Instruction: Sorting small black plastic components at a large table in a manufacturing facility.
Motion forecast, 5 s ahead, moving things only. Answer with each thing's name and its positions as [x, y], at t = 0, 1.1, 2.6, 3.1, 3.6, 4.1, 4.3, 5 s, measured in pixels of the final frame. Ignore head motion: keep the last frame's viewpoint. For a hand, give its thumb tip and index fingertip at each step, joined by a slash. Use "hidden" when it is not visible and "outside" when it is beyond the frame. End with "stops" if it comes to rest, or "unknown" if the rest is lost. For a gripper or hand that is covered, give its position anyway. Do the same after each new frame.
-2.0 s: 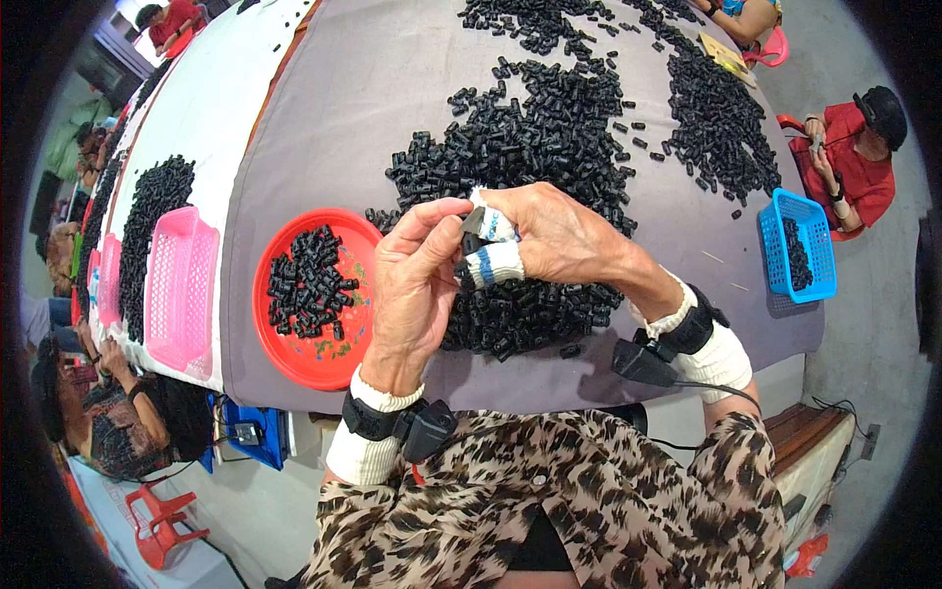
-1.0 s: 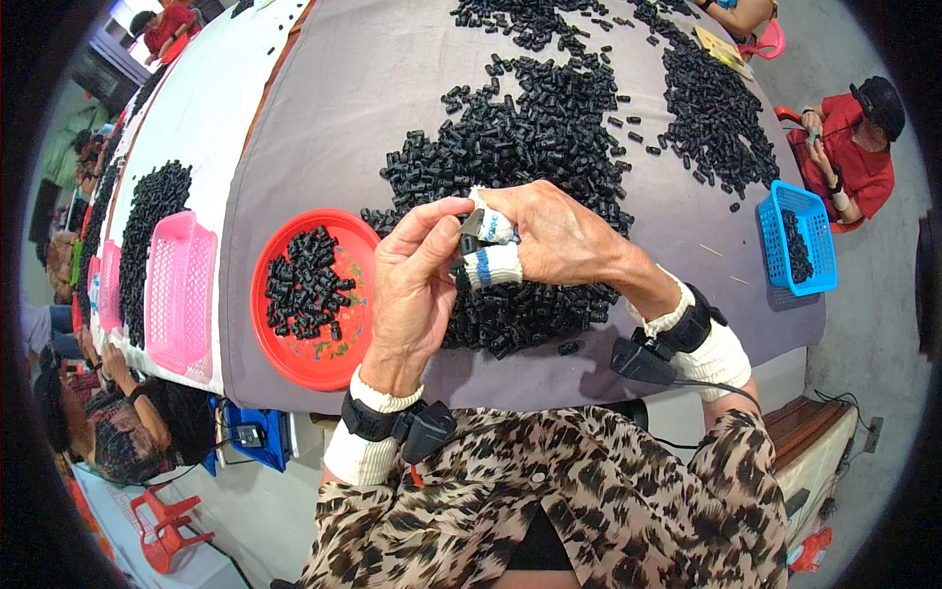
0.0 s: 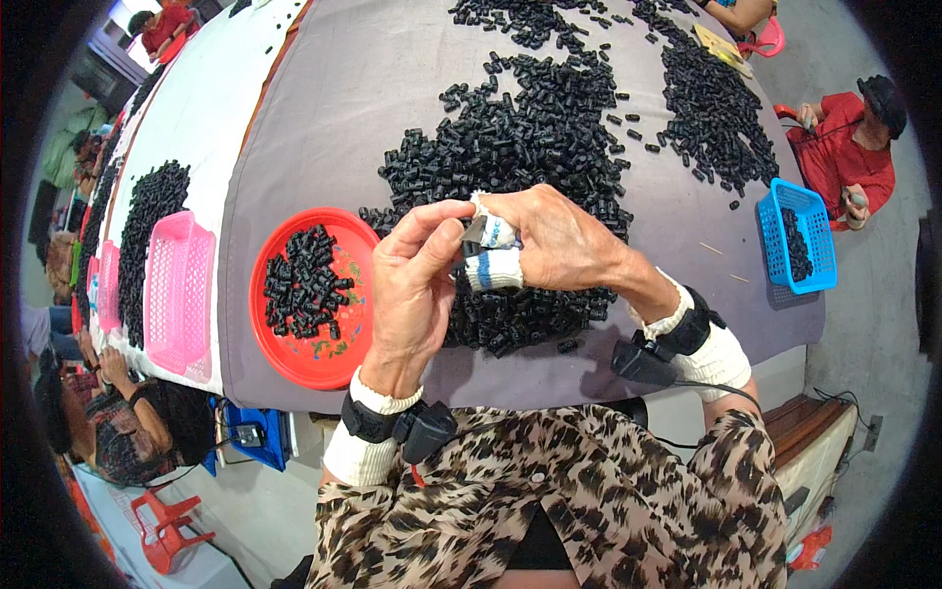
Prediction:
small blade with cloth-wrapped handle: [483, 230] [487, 232] [491, 244] [530, 204] [562, 217] [514, 205] [529, 199] [524, 199]
left hand: [455, 224]/[465, 208] [450, 235]/[463, 216] [364, 251]/[372, 244] [448, 244]/[452, 244] [485, 242]/[477, 220] [486, 246]/[485, 223] [490, 240]/[488, 213] [472, 238]/[475, 202]
right hand: [471, 273]/[494, 243] [471, 282]/[490, 250] [480, 251]/[493, 258] [531, 221]/[534, 226] [570, 232]/[563, 241] [516, 229]/[511, 219] [529, 223]/[526, 215] [500, 242]/[503, 198]

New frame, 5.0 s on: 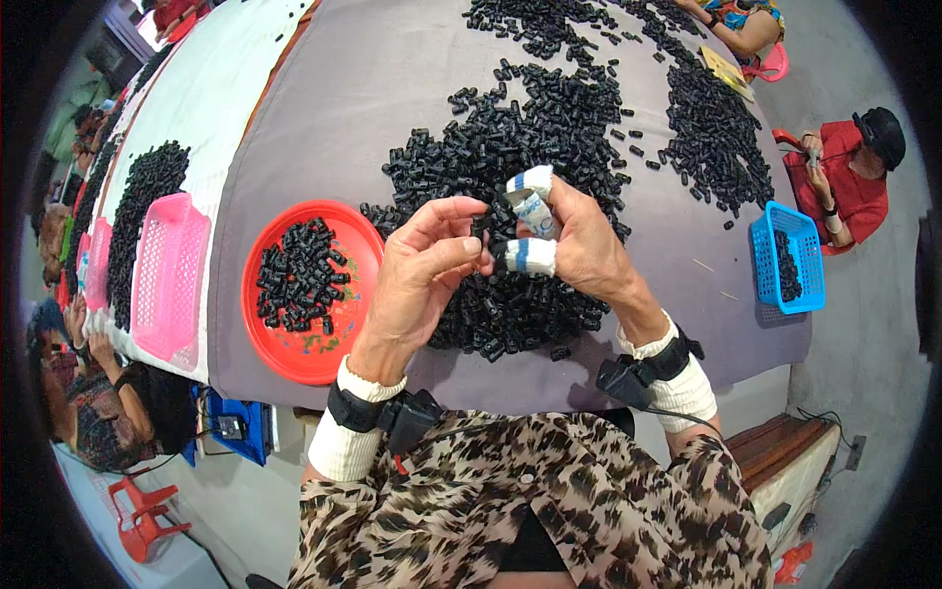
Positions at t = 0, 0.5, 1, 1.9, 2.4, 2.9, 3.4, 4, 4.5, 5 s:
small blade with cloth-wrapped handle: [528, 208] [513, 218] [489, 216] [481, 220] [480, 232] [489, 227] [487, 231] [495, 228] [493, 231] [495, 239]
small black plastic cylinder: [480, 228] [471, 233] [463, 232] [465, 243] [468, 254] [469, 249] [472, 251] [476, 247] [478, 251] [481, 257]
left hand: [476, 242]/[481, 206] [445, 217]/[456, 197] [441, 216]/[458, 192] [446, 224]/[460, 199] [452, 230]/[469, 209] [448, 229]/[469, 209] [454, 229]/[473, 209] [454, 231]/[476, 211] stops
right hand: [502, 248]/[507, 205] [479, 247]/[486, 198] [462, 269]/[479, 225] [459, 273]/[482, 231] [466, 276]/[480, 242] [472, 277]/[482, 240] [472, 280]/[482, 243] [476, 277]/[489, 243] [477, 281]/[488, 243] [482, 278]/[496, 248]

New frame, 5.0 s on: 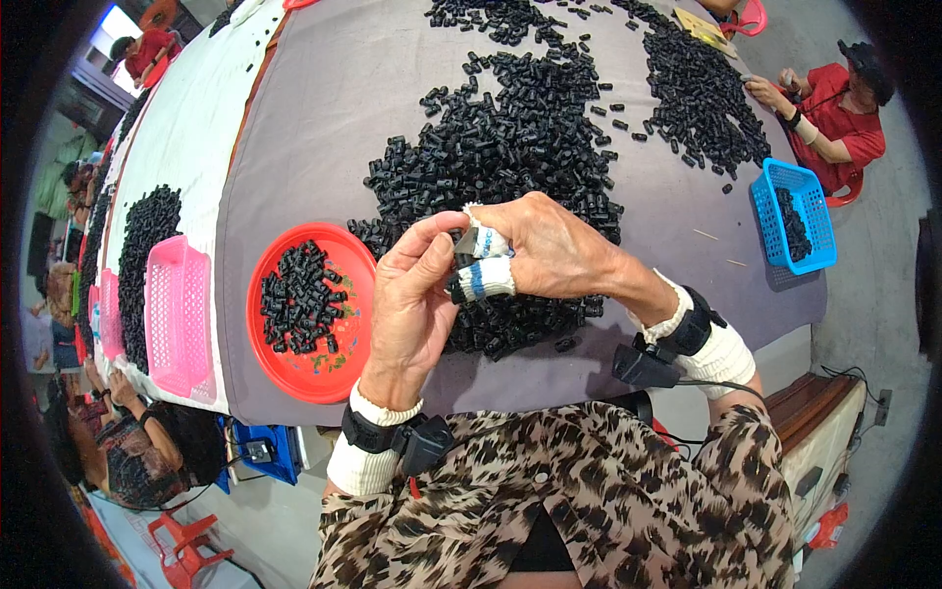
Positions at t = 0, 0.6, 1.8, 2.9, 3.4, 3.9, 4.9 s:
small blade with cloth-wrapped handle: [475, 240] [477, 237] [479, 241] [489, 218] [495, 228] [489, 217] [488, 228]
small black plastic cylinder: [462, 261] [467, 259] [468, 267] [461, 242] [465, 245] [445, 243] [454, 247]
left hand: [436, 240]/[454, 215] [445, 241]/[460, 219] [445, 249]/[460, 226] [446, 240]/[449, 209] [453, 230]/[448, 204] [422, 236]/[433, 207] [432, 238]/[442, 213]
right hand: [466, 281]/[479, 248] [472, 282]/[475, 245] [476, 292]/[480, 257] [460, 270]/[481, 227] [465, 266]/[474, 214] [460, 258]/[471, 212] [459, 264]/[461, 218]

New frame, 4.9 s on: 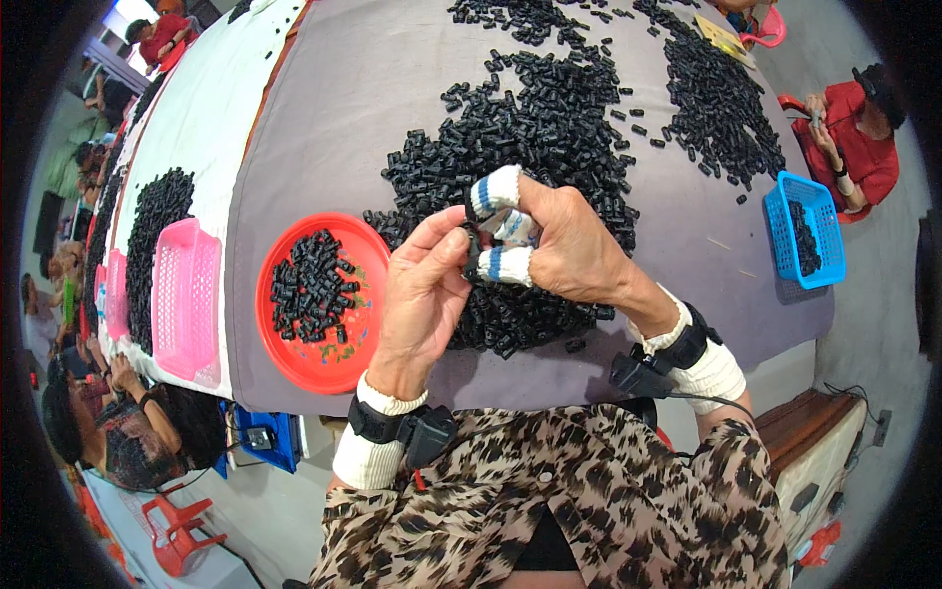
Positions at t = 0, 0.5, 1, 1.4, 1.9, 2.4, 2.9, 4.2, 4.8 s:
small blade with cloth-wrapped handle: [509, 225] [501, 206] [557, 186] [548, 209] [506, 152] [519, 142] [503, 159] [480, 196] [491, 171]
small black plastic cylinder: [474, 243] [454, 251] hidden hidden hidden hidden hidden hidden hidden
small black plastic cylinder: hidden hidden hidden [470, 253] [468, 152] [471, 157] [462, 182] [468, 214] [467, 197]
left hand: [453, 232]/[464, 208] [421, 240]/[421, 219] [430, 287]/[424, 267] [469, 265]/[465, 253] [466, 148]/[468, 123] [443, 154]/[457, 129] [436, 171]/[451, 145] [445, 183]/[464, 169] [454, 191]/[459, 161]
right hand: [479, 260]/[483, 214] [477, 242]/[479, 207] [537, 212]/[546, 204] [532, 238]/[540, 230] [476, 192]/[464, 131] [467, 196]/[468, 123] [468, 217]/[490, 171] [473, 241]/[501, 209] [474, 227]/[503, 190]

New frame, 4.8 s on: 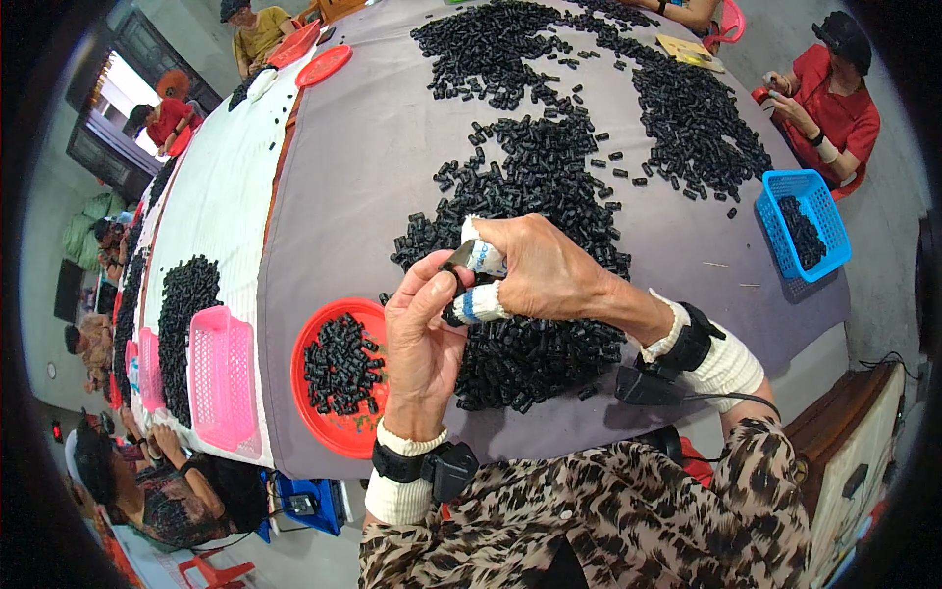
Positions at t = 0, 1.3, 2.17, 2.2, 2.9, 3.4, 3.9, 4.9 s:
small blade with cloth-wrapped handle: [471, 255] [471, 277] [477, 282] [477, 280] [477, 288] [471, 277] [464, 286] [462, 299]
small black plastic cylinder: [455, 280] [459, 298] [465, 307] [465, 305] [467, 307] [460, 305] [454, 310] [417, 318]
left hand: [442, 277]/[444, 250] [442, 289]/[451, 260] [447, 294]/[458, 268] [447, 293]/[458, 268] [446, 294]/[457, 268] [455, 296]/[456, 271] [432, 297]/[443, 274] [399, 309]/[405, 291]
right hand: [463, 305]/[484, 268] [470, 317]/[488, 289] [472, 331]/[493, 300] [471, 332]/[493, 301] [471, 325]/[496, 298] [466, 322]/[481, 292] [462, 330]/[481, 304] [464, 329]/[481, 307]

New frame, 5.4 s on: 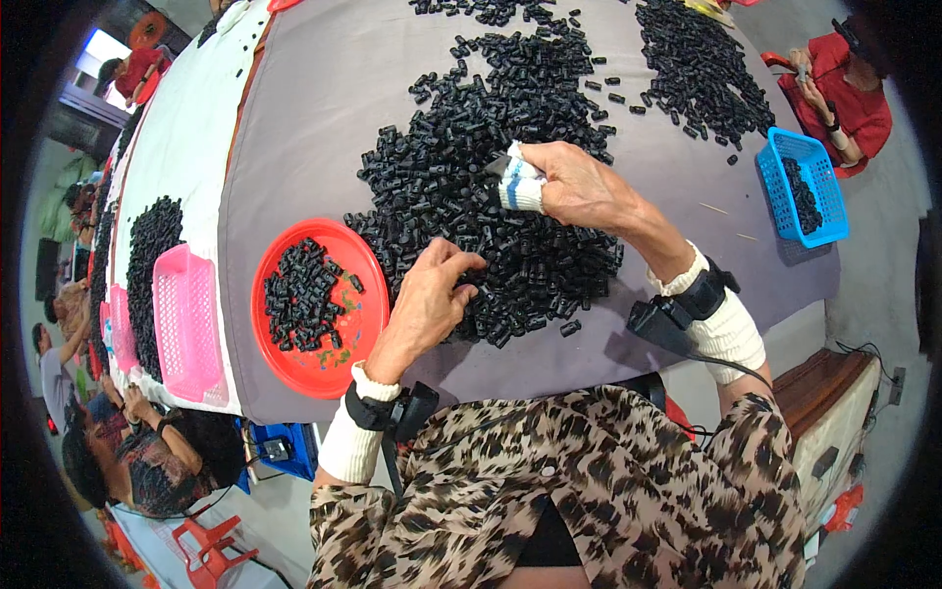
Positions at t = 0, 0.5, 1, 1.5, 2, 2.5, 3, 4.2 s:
small blade with cloth-wrapped handle: [503, 166] [502, 183] [500, 156] [458, 154] [450, 170] [444, 183] [447, 195] [460, 200]
small black plastic cylinder: hidden hidden [436, 210] [423, 184] [409, 199] [417, 209] [431, 220] [444, 227]
left hand: [470, 289]/[478, 262] [482, 287]/[485, 272] [416, 206]/[421, 200] [389, 189]/[416, 166] [378, 194]/[406, 164] [382, 201]/[409, 172] [390, 206]/[419, 176] [409, 211]/[433, 184]
right hand: [519, 188]/[521, 188] [504, 201]/[502, 199] [487, 186]/[490, 176] [427, 192]/[426, 152] [426, 241]/[441, 184] [431, 248]/[447, 198] [435, 250]/[460, 198] [445, 257]/[472, 208]

